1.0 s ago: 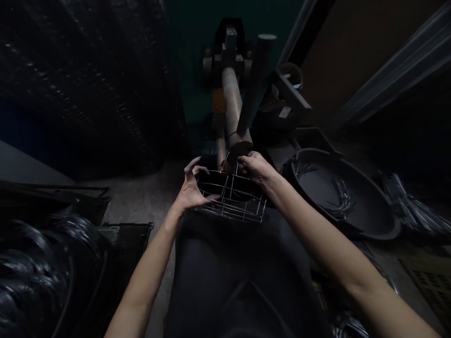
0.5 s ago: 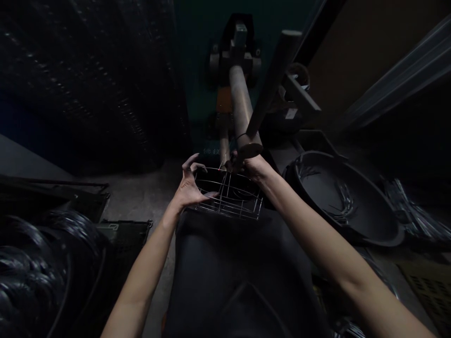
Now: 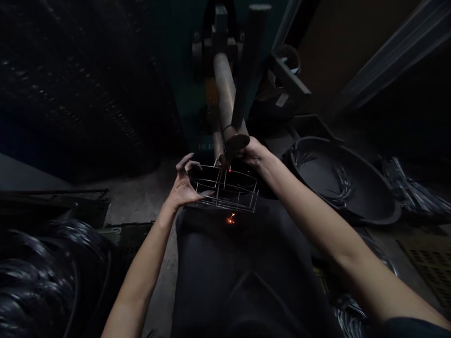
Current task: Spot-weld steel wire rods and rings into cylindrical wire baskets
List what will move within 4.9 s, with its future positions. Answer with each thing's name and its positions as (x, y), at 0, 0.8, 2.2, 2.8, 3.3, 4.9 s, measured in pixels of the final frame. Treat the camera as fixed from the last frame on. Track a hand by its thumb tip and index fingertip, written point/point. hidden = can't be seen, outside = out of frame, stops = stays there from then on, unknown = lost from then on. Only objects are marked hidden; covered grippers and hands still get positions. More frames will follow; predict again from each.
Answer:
round wire basket with handle: (225, 189) (247, 219) (257, 302) (259, 293) (256, 292) (285, 290)
left hand: (216, 193)/(193, 154) (249, 217)/(250, 220) (217, 182)/(216, 178) (219, 171)/(219, 174) (214, 173)/(213, 177) (196, 232)/(203, 231)
right hand: (227, 137)/(235, 139) (300, 211)/(283, 195) (250, 181)/(235, 168) (252, 173)/(235, 162) (246, 171)/(238, 165) (333, 213)/(321, 219)

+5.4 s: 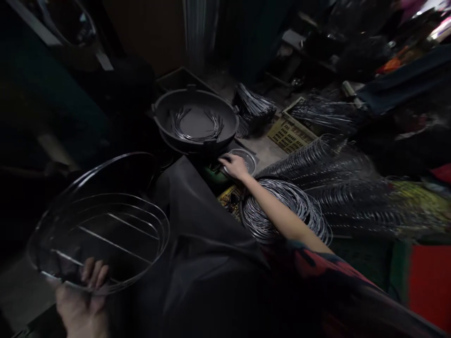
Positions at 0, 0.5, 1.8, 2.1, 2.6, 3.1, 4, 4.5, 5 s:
round wire basket with handle: (104, 235) (81, 226) (43, 259) (39, 259) (28, 265) (12, 273) (124, 217) hidden hidden
left hand: (56, 266)/(81, 270) (29, 251)/(53, 243) (17, 268)/(32, 269) (2, 271)/(24, 271) outside/(3, 280) (3, 276)/(22, 275) (103, 235)/(109, 227) unknown

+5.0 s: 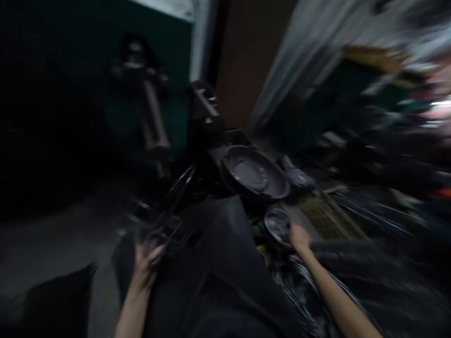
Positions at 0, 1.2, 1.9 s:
right hand: (283, 227)/(279, 229) (166, 186)/(173, 187) (172, 186)/(177, 187)

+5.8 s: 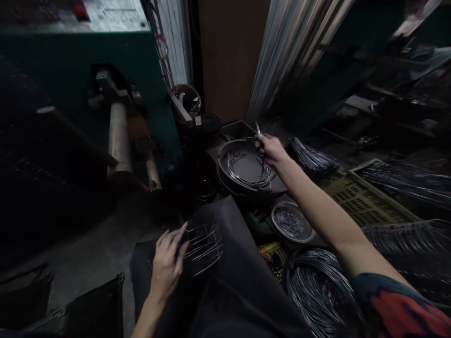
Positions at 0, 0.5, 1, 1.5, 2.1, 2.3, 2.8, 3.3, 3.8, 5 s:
round wire basket with handle: (197, 250) (177, 274) (184, 267) (189, 261) (168, 229) (165, 223) (160, 217) (161, 216) (154, 217) (149, 215)
curved steel wire rods: (259, 137) (182, 186) (169, 216) (176, 217) (160, 196) (160, 194) (154, 197) (159, 198) (158, 194) (151, 197)
left hand: (186, 244)/(188, 224) (184, 238)/(197, 236) unknown
right hand: (257, 133)/(254, 138) (173, 162)/(174, 171) (167, 226)/(170, 220) (162, 229)/(170, 229) (141, 190)/(152, 185) (140, 185)/(152, 182) (137, 180)/(151, 177) (141, 176)/(152, 176) (147, 179)/(151, 178) (140, 175)/(149, 173)

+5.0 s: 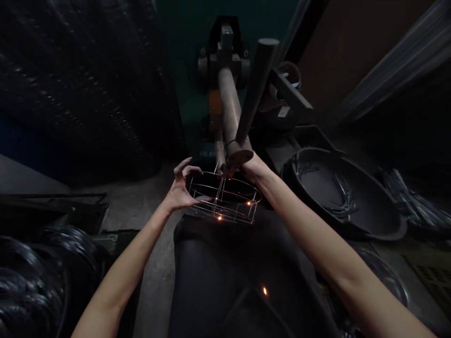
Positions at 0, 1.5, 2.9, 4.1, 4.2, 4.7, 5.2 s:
round wire basket with handle: (223, 197) (273, 289) (248, 231) (237, 202) (239, 204) (228, 200) (225, 197)
curved steel wire rods: (225, 178) (263, 222) hidden hidden hidden hidden hidden
left hand: (210, 204)/(190, 160) (273, 228)/(272, 221) (233, 232)/(218, 208) (227, 202)/(213, 168) (227, 202)/(211, 169) (218, 198)/(196, 168) (215, 196)/(196, 165)
right hand: (225, 151)/(231, 152) (260, 207)/(254, 198) (236, 185)/(242, 179) (232, 153)/(242, 159) (237, 150)/(245, 157) (225, 152)/(235, 155) unknown

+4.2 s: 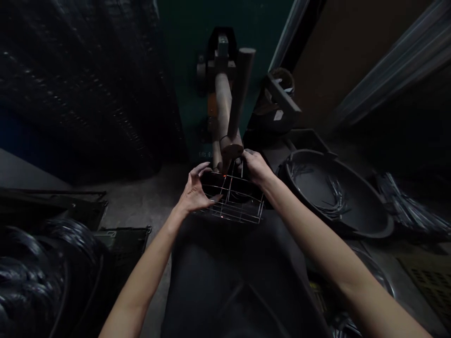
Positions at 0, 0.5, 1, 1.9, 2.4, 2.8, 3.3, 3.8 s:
round wire basket with handle: (232, 198) (221, 194) (218, 191) (250, 223) outside (251, 326) (249, 313) (245, 303)
left hand: (220, 196)/(205, 164) (212, 193)/(191, 164) (209, 191)/(191, 161) (242, 218)/(240, 227) (233, 220)/(232, 224) (220, 210)/(223, 200) (221, 197)/(225, 187) (213, 182)/(213, 178)
right hand: (231, 148)/(238, 154) (219, 149)/(229, 153) unknown

